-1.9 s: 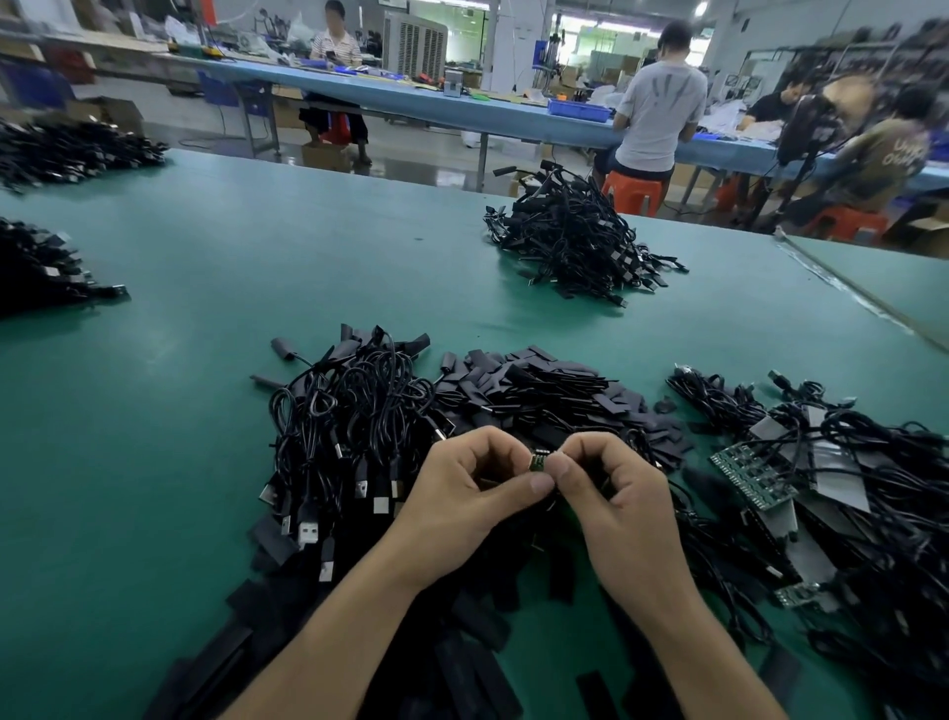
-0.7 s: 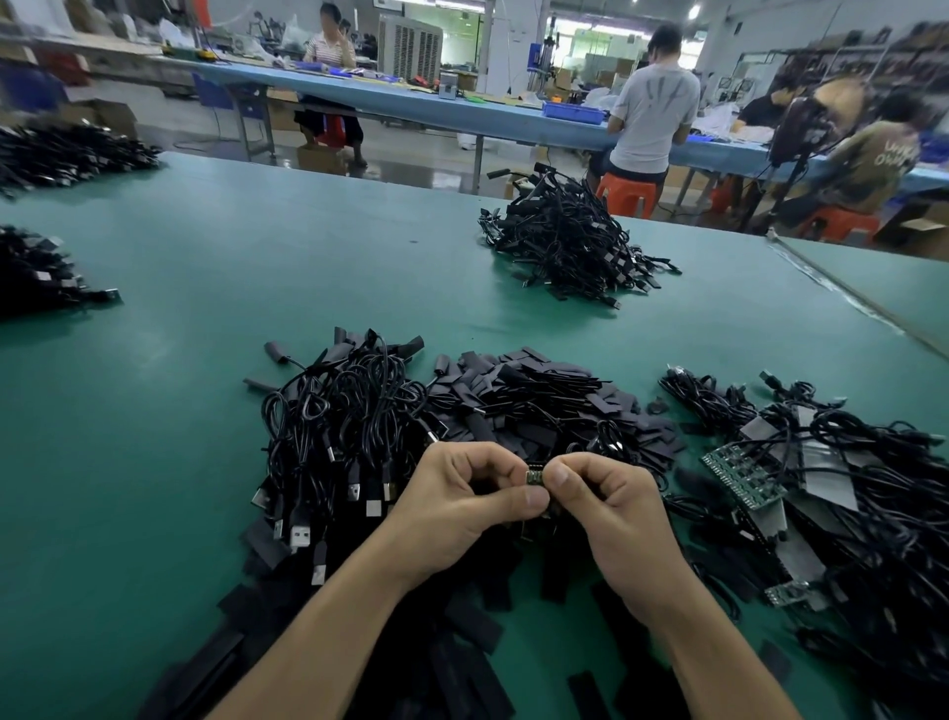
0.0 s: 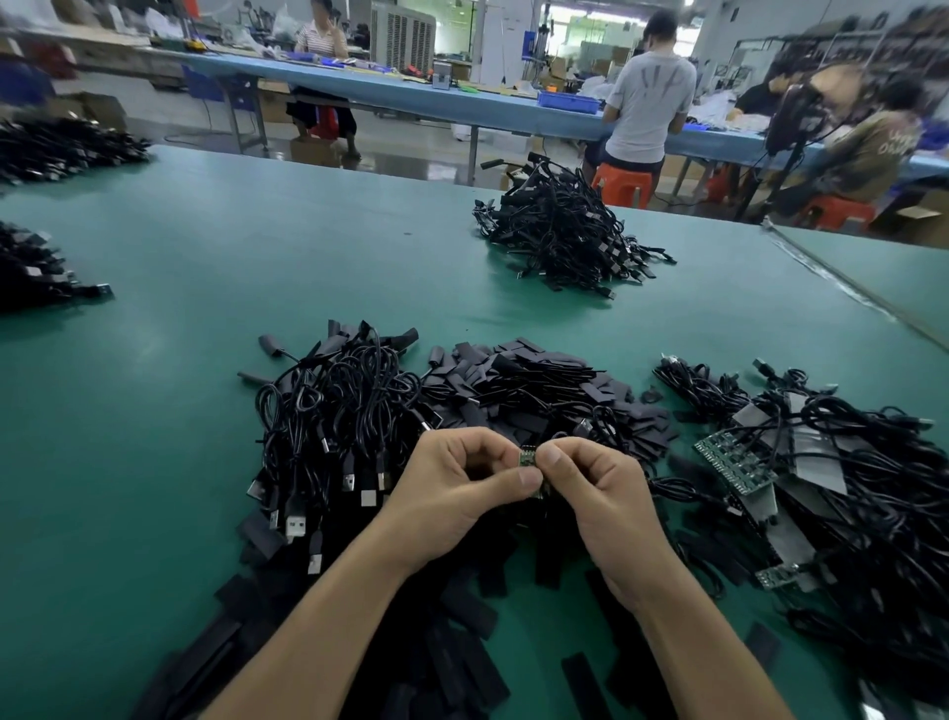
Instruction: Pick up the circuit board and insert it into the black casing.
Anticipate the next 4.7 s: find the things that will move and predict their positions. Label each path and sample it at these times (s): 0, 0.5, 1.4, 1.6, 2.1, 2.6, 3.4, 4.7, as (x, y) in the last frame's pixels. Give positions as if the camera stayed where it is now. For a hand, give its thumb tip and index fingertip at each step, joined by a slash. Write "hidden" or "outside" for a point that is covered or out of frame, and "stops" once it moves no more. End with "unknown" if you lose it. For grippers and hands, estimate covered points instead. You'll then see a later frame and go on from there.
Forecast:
black USB cable with small green circuit board: (526, 460) (527, 461) (520, 465) (521, 459) (443, 374) (497, 424) (440, 396) (475, 428)
black USB cable with small green circuit board: (535, 460) (540, 461) (532, 468) (536, 477) (663, 433) (627, 440) hidden hidden
flat black casing: hidden hidden hidden hidden hidden hidden (524, 482) (558, 457)
left hand: (540, 480)/(526, 478) (522, 470)/(531, 459) (521, 463)/(518, 463) (519, 455)/(523, 458) (435, 368)/(444, 358) (505, 432)/(497, 393) (441, 406)/(428, 342) (495, 438)/(480, 467)
right hand: (539, 449)/(522, 466) (533, 473)/(534, 468) (531, 445)/(509, 453) (533, 444)/(508, 454) (694, 420)/(682, 420) (640, 461)/(620, 426) (506, 483)/(503, 466) (530, 471)/(537, 440)

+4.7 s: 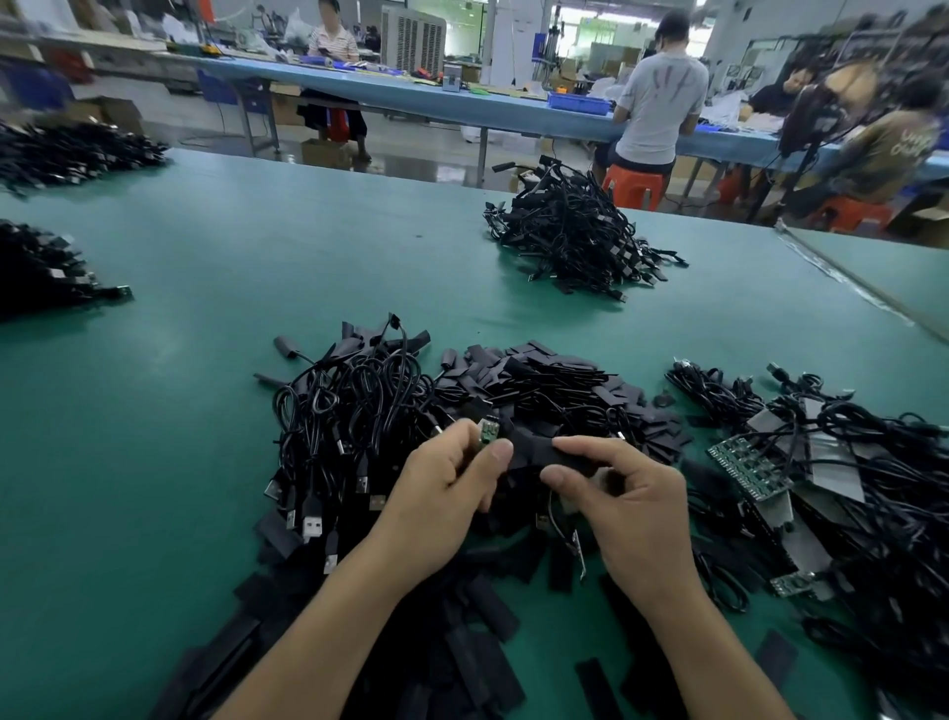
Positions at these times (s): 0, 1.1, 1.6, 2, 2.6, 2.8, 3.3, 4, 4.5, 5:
black USB cable with small green circuit board: (488, 432) (511, 497) (519, 465) (516, 468) (519, 477) (517, 477) (513, 457) (508, 456) (448, 361) (371, 379)
flat black casing: (571, 462) (549, 492) (569, 469) (563, 474) (552, 480) (551, 480) (536, 452) (523, 449) (508, 328) hidden
left hand: (508, 442)/(493, 470) (498, 496)/(457, 519) (494, 453)/(508, 445) (499, 463)/(506, 447) (503, 479)/(505, 461) (501, 480)/(500, 466) (501, 481)/(501, 449) (512, 483)/(509, 445) (431, 351)/(459, 397) (398, 399)/(356, 334)
right hand: (543, 475)/(550, 444) (533, 513)/(530, 477) (547, 481)/(551, 452) (542, 491)/(546, 454) (533, 485)/(533, 465) (533, 483)/(534, 460) (535, 473)/(557, 439) (540, 461)/(545, 440) (596, 437)/(602, 419) (534, 517)/(528, 475)

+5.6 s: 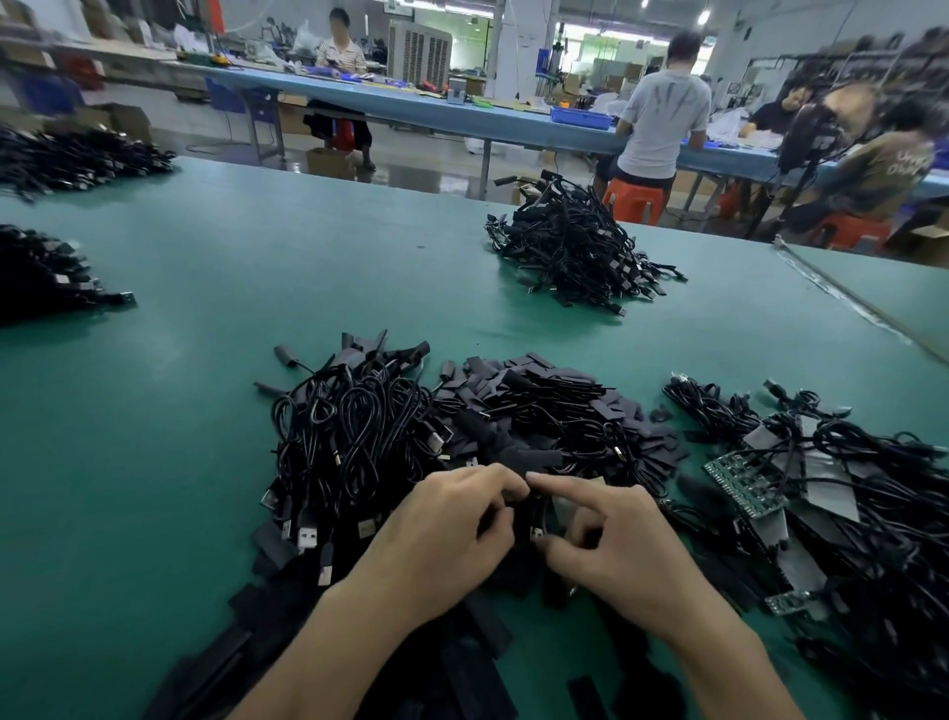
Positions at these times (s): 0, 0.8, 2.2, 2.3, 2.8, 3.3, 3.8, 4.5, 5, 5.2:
black USB cable with small green circuit board: (531, 512) (294, 389) (464, 419) (464, 422) (462, 418) (501, 456) (505, 451) (452, 407) (452, 410) (458, 418)
flat black casing: hidden hidden (572, 473) (563, 475) (515, 484) (546, 469) (532, 475) (523, 478) (517, 480) (531, 479)
left hand: (507, 507)/(529, 482) (327, 373)/(357, 352) (444, 426)/(460, 408) (443, 427)/(450, 396) (454, 430)/(457, 396) (512, 470)/(515, 462) (509, 478)/(511, 462) (442, 425)/(444, 412) (444, 425)/(444, 414) (455, 432)/(453, 419)
right hand: (537, 538)/(514, 473) (492, 533)/(507, 487) (576, 483)/(569, 473) (579, 488)/(566, 470) (484, 526)/(513, 487) (571, 464)/(560, 434) (516, 500)/(523, 458) (472, 518)/(479, 453) (534, 477)/(525, 471) (548, 476)/(541, 464)

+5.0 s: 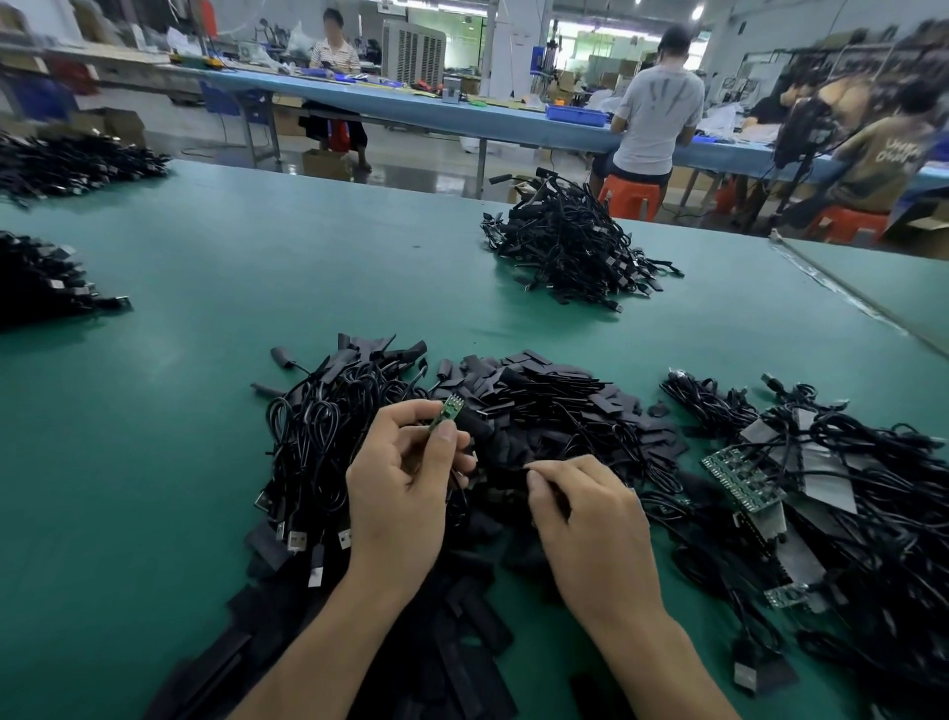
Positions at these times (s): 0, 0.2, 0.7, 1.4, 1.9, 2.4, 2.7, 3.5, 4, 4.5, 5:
black USB cable with small green circuit board: (449, 410) (456, 417) (468, 432) (494, 458) (502, 459) (509, 475) (508, 479) (508, 491) (509, 477) (507, 480) (508, 493)
flat black casing: (516, 478) (530, 477) (525, 486) (530, 491) (531, 473) (543, 483) (542, 485) (542, 493) (550, 489) (547, 485) (546, 502)
left hand: (442, 424)/(441, 413) (453, 432)/(450, 419) (470, 441)/(466, 428) (502, 475)/(498, 449) (489, 469)/(492, 454) (491, 476)/(501, 467) (488, 476)/(502, 473) (489, 481)/(510, 483) (515, 498)/(499, 472) (498, 489)/(499, 482) (497, 498)/(503, 494)
right hand: (533, 475)/(523, 469) (547, 473)/(539, 462) (520, 495)/(523, 473) (506, 501)/(508, 464) (536, 486)/(537, 456) (535, 495)/(535, 470) (536, 497)/(533, 470) (531, 504)/(527, 471) (532, 492)/(527, 466) (526, 500)/(530, 459) (520, 509)/(526, 482)

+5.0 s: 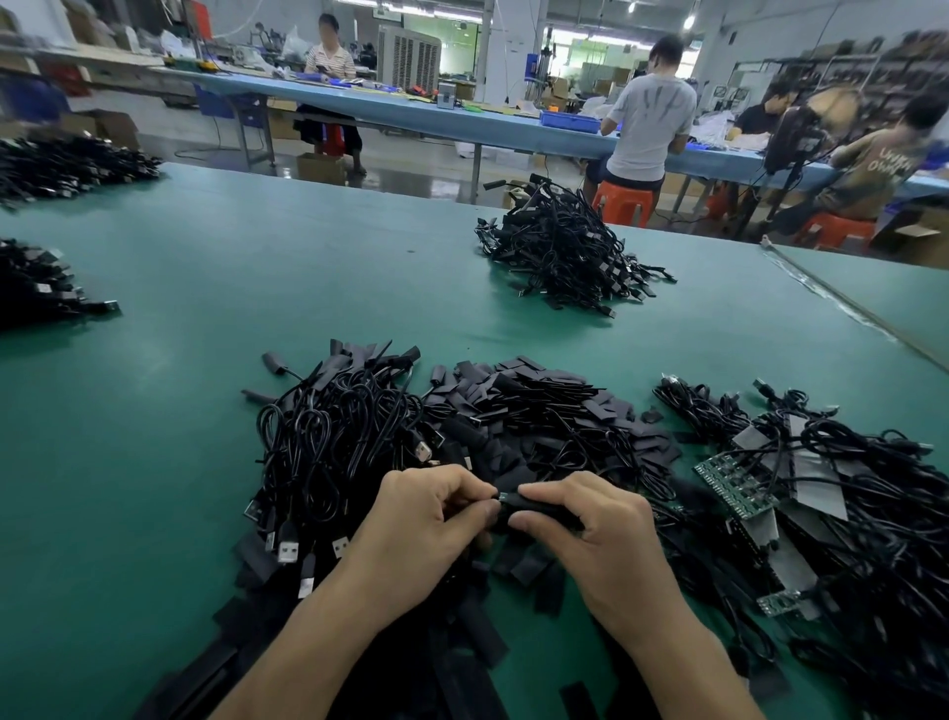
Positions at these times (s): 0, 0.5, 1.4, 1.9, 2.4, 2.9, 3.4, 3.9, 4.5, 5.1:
black USB cable with small green circuit board: (501, 500) (502, 501) (495, 508) (495, 508) (497, 502) (497, 505) (501, 506) (503, 507) (498, 521) (500, 494)
flat black casing: (540, 509) (536, 509) (537, 515) (534, 514) (537, 510) (538, 513) (538, 513) (539, 514) (526, 524) (521, 485)
right hand: (514, 517)/(520, 489) (511, 510)/(514, 496) (507, 525)/(511, 497) (509, 525)/(511, 498) (512, 520)/(520, 486) (511, 522)/(513, 486) (512, 519)/(516, 492) (507, 532)/(511, 488) (501, 531)/(497, 508) (516, 503)/(538, 467)

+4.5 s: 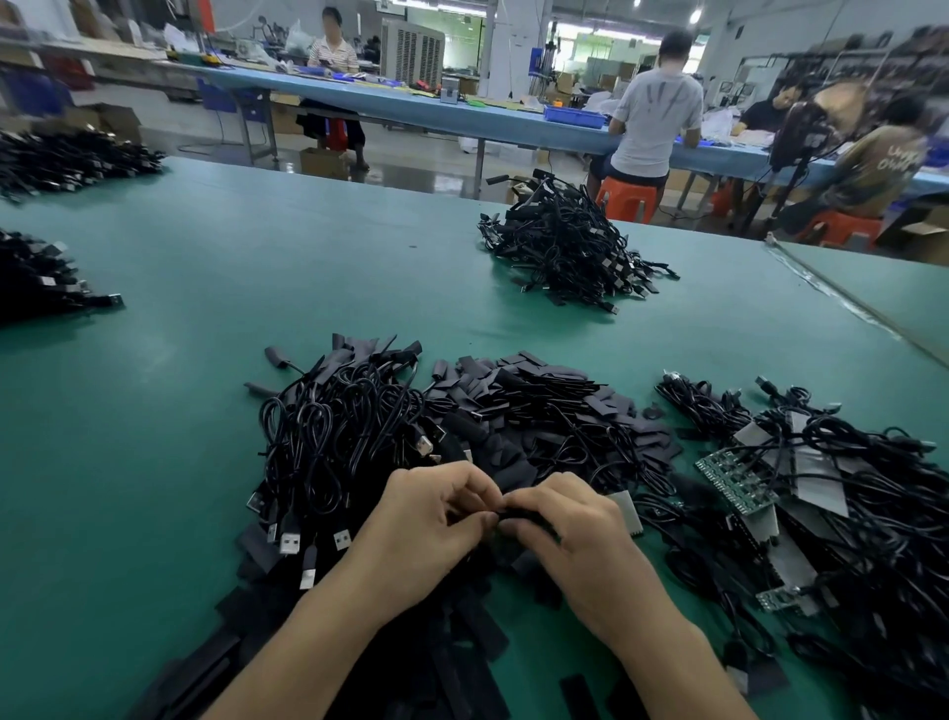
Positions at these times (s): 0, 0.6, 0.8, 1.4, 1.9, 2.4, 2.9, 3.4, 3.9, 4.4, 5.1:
black USB cable with small green circuit board: (498, 515) (500, 489) (498, 487) (523, 464) (342, 336) (349, 375) (328, 402) stops
flat black casing: (526, 518) (521, 480) (515, 478) (556, 452) (318, 292) (309, 329) (301, 360) stops
circuit board panel with black cables: (624, 512) (624, 512) (624, 512) (624, 512) (613, 504) (604, 497) (618, 447) (561, 460) (539, 461) (556, 464) (532, 469)
left hand: (496, 517)/(508, 505) (497, 503)/(491, 486) (497, 502)/(496, 476) (534, 504)/(521, 455) (353, 334)/(373, 352) (408, 383)/(394, 359) (551, 499)/(542, 445) (550, 481)/(524, 444) (519, 456)/(480, 463) (514, 464)/(537, 451) (527, 484)/(513, 479)
right hand: (501, 525)/(497, 503) (516, 498)/(539, 462) (516, 491)/(530, 464) (569, 456)/(580, 447) (583, 467)/(577, 456) (578, 486)/(605, 446) (648, 434)/(619, 405) (593, 441)/(563, 421) (557, 466)/(559, 453) (560, 477)/(569, 406) (530, 473)/(520, 475)

